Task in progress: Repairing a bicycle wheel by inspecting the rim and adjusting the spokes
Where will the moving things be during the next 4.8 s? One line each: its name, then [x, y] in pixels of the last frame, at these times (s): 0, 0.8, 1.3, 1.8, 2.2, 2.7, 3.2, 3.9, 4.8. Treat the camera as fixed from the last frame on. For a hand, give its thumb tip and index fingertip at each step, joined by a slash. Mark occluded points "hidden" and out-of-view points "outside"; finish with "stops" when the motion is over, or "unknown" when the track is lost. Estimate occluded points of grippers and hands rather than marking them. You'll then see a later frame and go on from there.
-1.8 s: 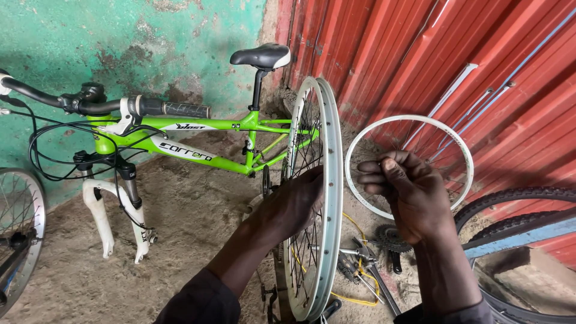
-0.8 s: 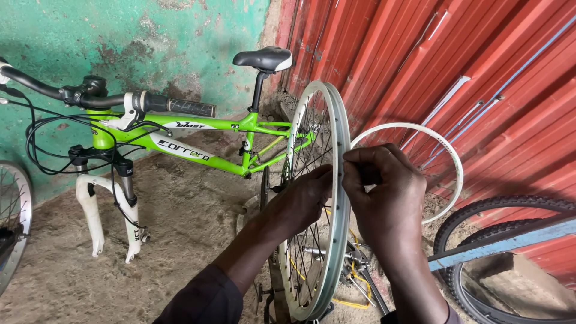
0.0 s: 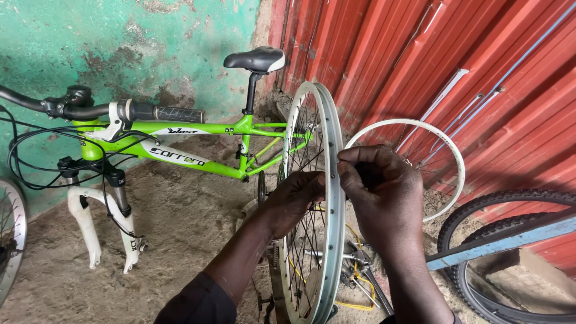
small silver spoke nipple: [338, 160] [338, 160] [337, 158] [339, 155] [339, 151] [350, 158] [351, 160] [355, 179] hidden
left hand: [326, 176]/[325, 196] [328, 174]/[332, 195] [336, 178]/[331, 201] [332, 183]/[342, 191] [331, 174]/[333, 201] [327, 193]/[327, 212] [330, 193]/[338, 200] [331, 189]/[337, 203] [331, 185]/[339, 203]
right hand: [342, 171]/[343, 162] [340, 167]/[343, 160] [341, 161]/[343, 156] [344, 159]/[347, 154] [342, 155]/[345, 151] [353, 167]/[355, 160] [355, 167]/[356, 161] [364, 191]/[359, 180] [343, 176]/[342, 181]

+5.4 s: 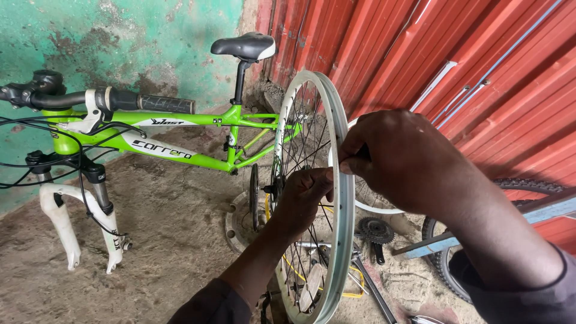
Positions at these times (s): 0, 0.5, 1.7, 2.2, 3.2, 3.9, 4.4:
left hand: [331, 176]/[333, 197] [333, 171]/[332, 199] [334, 163]/[335, 187] [325, 165]/[336, 179] [334, 169]/[337, 187] [336, 166]/[336, 192] [337, 163]/[335, 193]
right hand: [348, 164]/[346, 166] [348, 161]/[349, 163] [374, 296]/[374, 301] [347, 194]/[339, 177] [357, 174]/[355, 164] [354, 160]/[354, 161] [354, 154]/[357, 158]

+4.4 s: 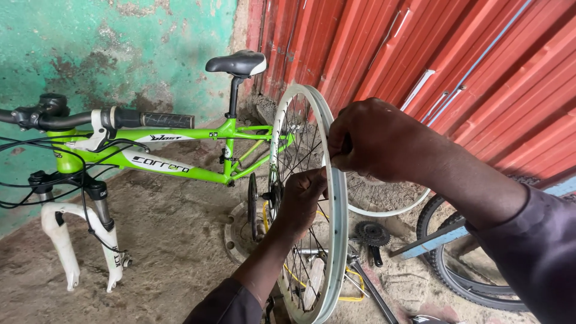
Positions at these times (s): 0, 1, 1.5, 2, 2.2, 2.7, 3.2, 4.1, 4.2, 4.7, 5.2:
white spoked bicycle wheel: [309, 203] [311, 201] [311, 200] [311, 201] [311, 201] [310, 202] [310, 201] [312, 200] [312, 201] [316, 196] [318, 190]
left hand: [328, 169]/[328, 199] [332, 171]/[331, 201] [331, 170]/[330, 200] [329, 170]/[329, 199] [329, 171]/[329, 199] [327, 170]/[325, 201] [327, 173]/[324, 201] [329, 166]/[326, 195] [329, 167]/[326, 195] [318, 174]/[328, 197] [317, 181]/[316, 200]
right hand: [342, 160]/[345, 164] [346, 162]/[349, 164] [348, 163]/[345, 163] [346, 165]/[344, 168] [345, 165]/[341, 170] [342, 160]/[347, 170] [338, 160]/[349, 167] [343, 147]/[340, 152] [355, 133]/[348, 133] [329, 174]/[322, 172] [330, 173]/[326, 173]

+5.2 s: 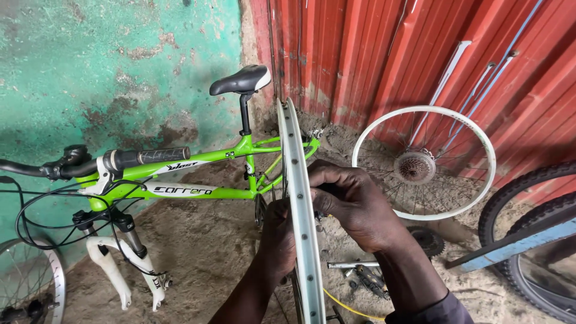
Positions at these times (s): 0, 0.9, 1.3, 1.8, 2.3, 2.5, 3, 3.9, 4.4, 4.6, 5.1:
white spoked bicycle wheel: [301, 216] [299, 204] [299, 205] [322, 223] [323, 223] [325, 222] [329, 221] stops
left hand: [305, 203]/[308, 225] [284, 188]/[297, 195] [264, 188]/[282, 189] [301, 207]/[304, 205] [293, 225]/[298, 233] [297, 228]/[305, 231] [298, 234]/[303, 229] [290, 234]/[295, 232] [289, 231]/[293, 225] [290, 231]/[293, 220] [289, 232]/[292, 225]
right hand: [305, 198]/[301, 198] [295, 199]/[300, 188] [311, 181]/[314, 179] [331, 203]/[325, 201] [322, 222]/[326, 235] [318, 220]/[322, 233] [317, 226]/[330, 235] [328, 216]/[340, 229] [325, 220]/[338, 234] stops

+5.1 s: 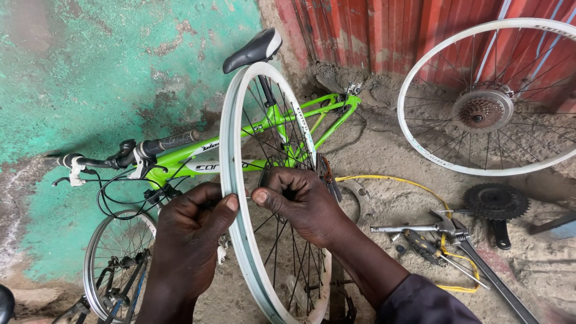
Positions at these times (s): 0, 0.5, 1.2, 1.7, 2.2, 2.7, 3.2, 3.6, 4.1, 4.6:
white spoked bicycle wheel: [276, 194] [278, 194] [299, 188] [322, 183] [342, 179] [359, 178] [361, 175] [363, 175] [358, 180] [357, 180]
left hand: [232, 208]/[238, 201] [235, 208]/[241, 201] [213, 207]/[230, 201] [240, 203]/[243, 188] [249, 179]/[250, 170] [253, 168]/[263, 172] [238, 168]/[246, 192] [233, 170]/[244, 198] [242, 176]/[255, 204] [241, 183]/[251, 212]
right hand: [257, 195]/[278, 208] [257, 197]/[274, 209] [257, 197]/[275, 208] [262, 190]/[268, 199] [246, 179]/[245, 164] [206, 180]/[208, 175] [209, 164]/[218, 165] [221, 170]/[224, 162] [225, 178]/[234, 175] [241, 176]/[236, 163]

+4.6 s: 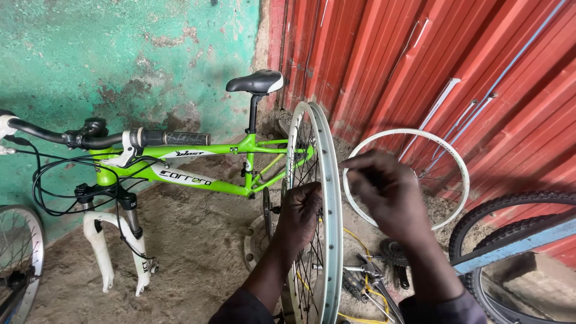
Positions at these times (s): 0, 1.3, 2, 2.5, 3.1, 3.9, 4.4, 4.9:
white spoked bicycle wheel: [313, 217] [309, 203] [166, 216] [166, 216] [317, 209] [318, 218] stops
dark-handled screwdriver: hidden hidden [383, 251] [384, 198] [413, 127] [345, 179] [350, 178] [336, 182]
left hand: [323, 188]/[321, 213] [320, 187]/[325, 181] unknown
right hand: [350, 181]/[348, 171] [338, 177]/[335, 174] [381, 253]/[383, 251] [371, 203]/[371, 201] [419, 136]/[429, 113] [330, 184]/[347, 169] [332, 179]/[356, 163] [302, 178]/[336, 176]

